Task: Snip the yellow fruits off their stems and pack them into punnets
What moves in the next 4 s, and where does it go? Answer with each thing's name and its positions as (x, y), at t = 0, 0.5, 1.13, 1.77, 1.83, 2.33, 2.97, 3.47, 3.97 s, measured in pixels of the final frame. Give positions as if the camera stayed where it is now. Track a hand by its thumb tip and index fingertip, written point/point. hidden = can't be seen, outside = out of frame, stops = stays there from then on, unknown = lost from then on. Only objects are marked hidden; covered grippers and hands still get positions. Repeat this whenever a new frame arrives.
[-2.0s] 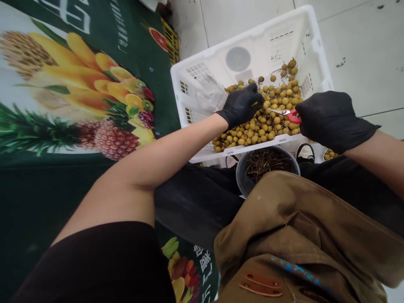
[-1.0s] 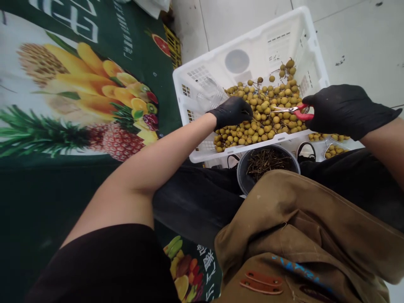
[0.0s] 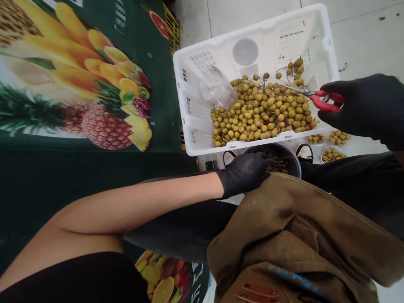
red-handled snips: (317, 97) (317, 74) (305, 67) (312, 86) (316, 84) (325, 95) (316, 72) (322, 71) (297, 96)
thin forked bare stem: hidden hidden hidden (235, 84) (240, 106) hidden hidden hidden hidden
thick brown stem: hidden hidden hidden hidden hidden hidden hidden (276, 81) (251, 72)
left hand: (268, 171)/(274, 164) (283, 121)/(284, 124) (284, 115)/(283, 119) (237, 75)/(223, 73) (243, 97)/(233, 95) (262, 166)/(265, 169) (288, 107)/(290, 106) (272, 96)/(268, 93) (253, 95)/(246, 92)
right hand: (321, 106)/(324, 94) (320, 83)/(321, 78) (310, 80)/(308, 74) (311, 95)/(313, 80) (314, 94)/(316, 78) (325, 105)/(326, 88) (321, 85)/(319, 74) (321, 83)/(328, 64) (305, 104)/(301, 87)

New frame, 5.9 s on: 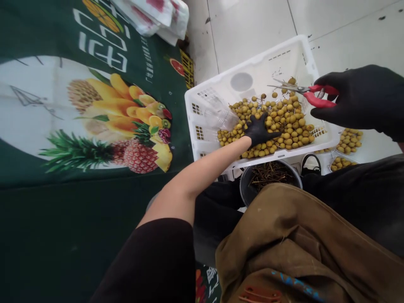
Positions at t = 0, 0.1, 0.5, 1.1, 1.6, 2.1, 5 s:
red-handled snips: (309, 92) (307, 86) (294, 84) (287, 94) (281, 123) (285, 124) (297, 114)
handful of yellow fruits: hidden hidden (270, 123) (236, 123) (233, 110) (227, 112) hidden
left hand: (273, 137)/(264, 114) (272, 134)/(264, 119) (267, 127)/(267, 120) (241, 111)/(244, 116) (242, 101)/(239, 108) (227, 91)/(230, 106) (269, 149)/(263, 127)
right hand: (310, 104)/(315, 92) (307, 98)/(312, 89) (295, 99)/(301, 89) (286, 109)/(292, 99) (283, 129)/(284, 117) (285, 131)/(294, 127) (297, 123)/(303, 115)

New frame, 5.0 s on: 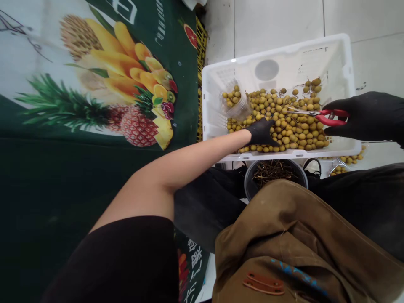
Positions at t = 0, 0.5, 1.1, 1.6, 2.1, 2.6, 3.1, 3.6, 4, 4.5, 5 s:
red-handled snips: (321, 115) (317, 113) (318, 113) (309, 112) (307, 108) (317, 108) (316, 106) (312, 106) (311, 101) (306, 104) (314, 103)
handful of yellow fruits: hidden hidden (276, 125) (258, 112) (232, 92) hidden hidden hidden hidden hidden hidden
handful of yellow fruits: hidden hidden hidden hidden hidden hidden hidden (274, 131) (257, 121) (232, 96) hidden
left hand: (280, 145)/(276, 123) (283, 151)/(280, 121) (282, 134)/(282, 127) (261, 83)/(270, 110) (242, 78)/(233, 82) (280, 155)/(269, 132) (290, 154)/(279, 129) (282, 136)/(279, 134) (268, 113)/(270, 115) (241, 77)/(236, 84) (273, 150)/(270, 134)
right hand: (322, 124)/(325, 118) (315, 123)/(321, 119) (315, 121)/(321, 122) (308, 120)/(309, 114) (308, 117)/(309, 110) (317, 116)/(315, 112) (319, 117)/(318, 111) (313, 118)/(316, 113) (308, 110)/(314, 110) (307, 113)/(310, 108) (314, 113)/(318, 110)

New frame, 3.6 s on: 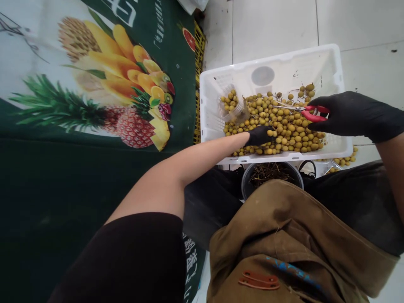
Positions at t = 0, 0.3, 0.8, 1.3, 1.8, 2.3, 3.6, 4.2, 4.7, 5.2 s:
red-handled snips: (306, 110) (305, 106) (300, 108) (308, 107) (309, 105) (309, 105) (300, 105) (293, 113) (298, 113) (299, 115)
handful of yellow fruits: (271, 133) (253, 123) (229, 99) hidden hidden hidden hidden hidden hidden hidden
handful of yellow fruits with a stem: hidden hidden hidden hidden hidden hidden (255, 114) (246, 95) (220, 97) (212, 96)
left hand: (278, 139)/(275, 136) (264, 117)/(266, 118) (239, 81)/(233, 88) (269, 152)/(267, 136) (281, 153)/(272, 139) (280, 153)/(277, 137) (264, 109)/(267, 104) (244, 75)/(249, 73) (231, 88)/(231, 93) (225, 95)/(223, 92)
right hand: (307, 122)/(310, 117) (302, 114)/(308, 114) (301, 117)/(305, 112) (308, 117)/(312, 114) (310, 117)/(315, 114) (308, 116)/(314, 117) (299, 116)/(305, 111) (294, 125)/(293, 117) (300, 124)/(305, 119) (298, 123)/(306, 122)

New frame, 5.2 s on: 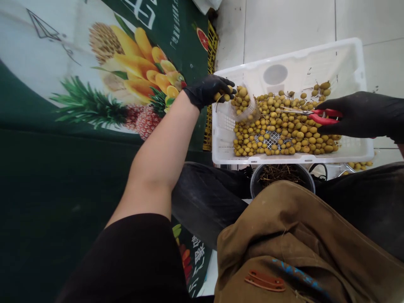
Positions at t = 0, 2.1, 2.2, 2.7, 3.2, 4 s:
red-handled snips: (314, 114) (310, 117) (303, 110) (262, 101) (298, 86) (302, 141)
left hand: (237, 94)/(235, 90) (236, 105)/(238, 101) (232, 100)/(234, 97) (236, 96)/(242, 94) (246, 87)/(244, 84) (249, 124)/(251, 124)
right hand: (312, 124)/(321, 122) (310, 124)/(312, 120) (304, 121)/(306, 110) (277, 107)/(273, 100) (300, 96)/(310, 91) (271, 119)/(277, 114)

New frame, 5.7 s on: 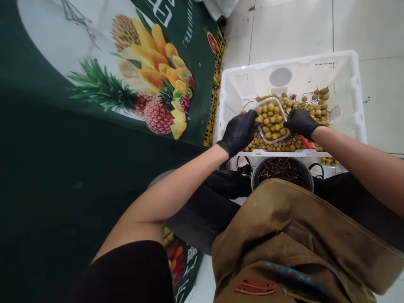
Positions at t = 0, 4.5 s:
clear plastic punnet: (271, 120) (297, 82)
left hand: (257, 124)/(258, 120) (299, 151)/(296, 150)
right hand: (286, 127)/(285, 125) (320, 79)/(317, 76)

